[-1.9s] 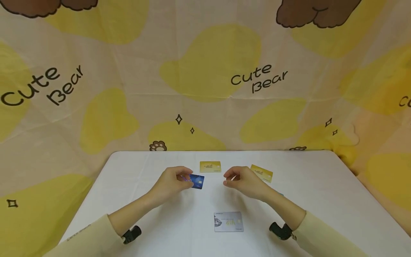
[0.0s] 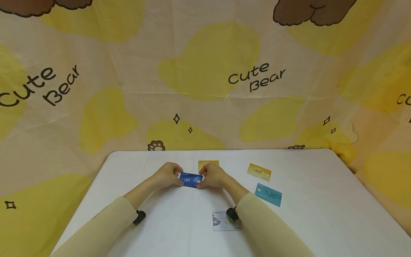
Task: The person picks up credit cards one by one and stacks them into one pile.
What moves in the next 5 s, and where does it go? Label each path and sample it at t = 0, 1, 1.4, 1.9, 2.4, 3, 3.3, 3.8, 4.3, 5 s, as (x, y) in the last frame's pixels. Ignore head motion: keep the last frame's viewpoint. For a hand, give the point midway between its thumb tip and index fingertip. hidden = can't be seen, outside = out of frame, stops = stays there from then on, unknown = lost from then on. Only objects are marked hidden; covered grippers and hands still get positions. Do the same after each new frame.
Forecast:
dark blue VIP card: (191, 180) (190, 180) (189, 180) (195, 178) (205, 182) (216, 194) (219, 199) (225, 210) (227, 216) (228, 220)
left hand: (180, 180) (180, 180) (179, 178) (185, 177) (195, 181) (206, 192) (209, 198) (214, 209) (217, 215) (213, 216)
right hand: (196, 182) (196, 182) (197, 180) (203, 175) (213, 179) (224, 190) (227, 196) (232, 206) (236, 213) (235, 216)

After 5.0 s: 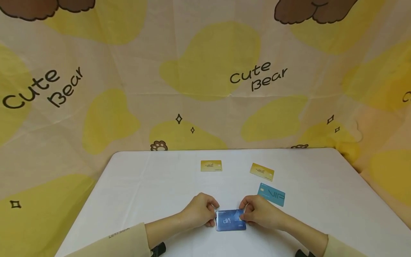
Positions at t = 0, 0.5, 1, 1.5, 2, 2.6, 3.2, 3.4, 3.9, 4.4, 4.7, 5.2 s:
left hand: (215, 215) (215, 218) (215, 219) (215, 218) (214, 206) (232, 187) (253, 178) (256, 180) (259, 186) stops
right hand: (238, 216) (237, 216) (236, 217) (236, 217) (243, 204) (265, 190) (276, 191) stops

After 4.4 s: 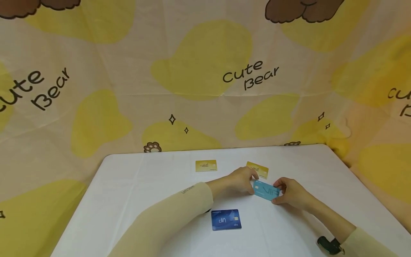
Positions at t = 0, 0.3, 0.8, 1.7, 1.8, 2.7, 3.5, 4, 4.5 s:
teal VIP card: (266, 190) (266, 190) (265, 190) (259, 186) (257, 186) (241, 196) (229, 209) (227, 216) (227, 218)
left hand: (254, 187) (253, 188) (252, 187) (246, 181) (245, 182) (228, 193) (218, 206) (216, 212) (214, 217)
right hand: (271, 195) (270, 194) (271, 192) (266, 186) (265, 186) (249, 192) (237, 205) (235, 212) (235, 215)

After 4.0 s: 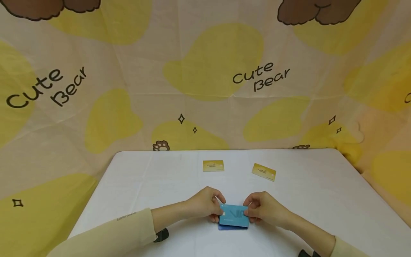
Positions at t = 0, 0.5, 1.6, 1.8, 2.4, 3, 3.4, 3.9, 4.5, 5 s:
yellow card: (264, 172) (264, 172) (264, 172) (264, 172) (264, 172) (264, 172) (264, 172) (263, 172) (258, 177) (253, 181)
left hand: (222, 211) (220, 216) (218, 218) (218, 218) (219, 207) (224, 191) (229, 182) (234, 174) (236, 174) (236, 178)
right hand: (241, 212) (241, 216) (240, 217) (240, 217) (245, 203) (260, 181) (266, 173) (269, 175) (263, 180) (257, 183)

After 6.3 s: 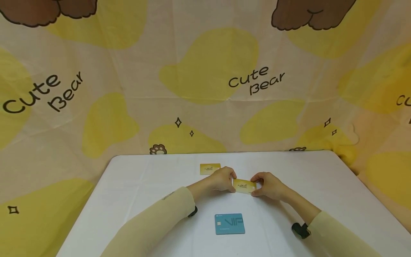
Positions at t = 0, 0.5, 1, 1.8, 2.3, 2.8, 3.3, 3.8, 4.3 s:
yellow card: (244, 186) (244, 185) (243, 186) (238, 187) (234, 191) (231, 199) (229, 211) (229, 219) (230, 222)
left hand: (233, 187) (234, 186) (232, 185) (226, 185) (222, 189) (219, 197) (217, 209) (216, 219) (215, 221)
right hand: (249, 189) (249, 189) (251, 185) (247, 186) (243, 190) (239, 197) (237, 208) (236, 215) (237, 219)

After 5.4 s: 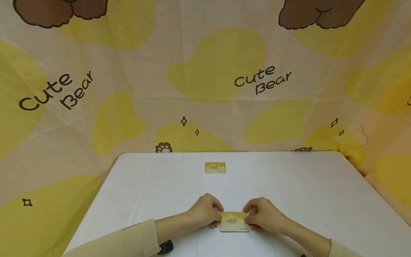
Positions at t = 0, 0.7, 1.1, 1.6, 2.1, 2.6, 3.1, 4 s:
left hand: (220, 218) (220, 218) (218, 213) (209, 184) (202, 164) (204, 160) (205, 167) (205, 169)
right hand: (242, 220) (242, 220) (242, 211) (237, 185) (228, 168) (221, 163) (221, 165) (220, 169)

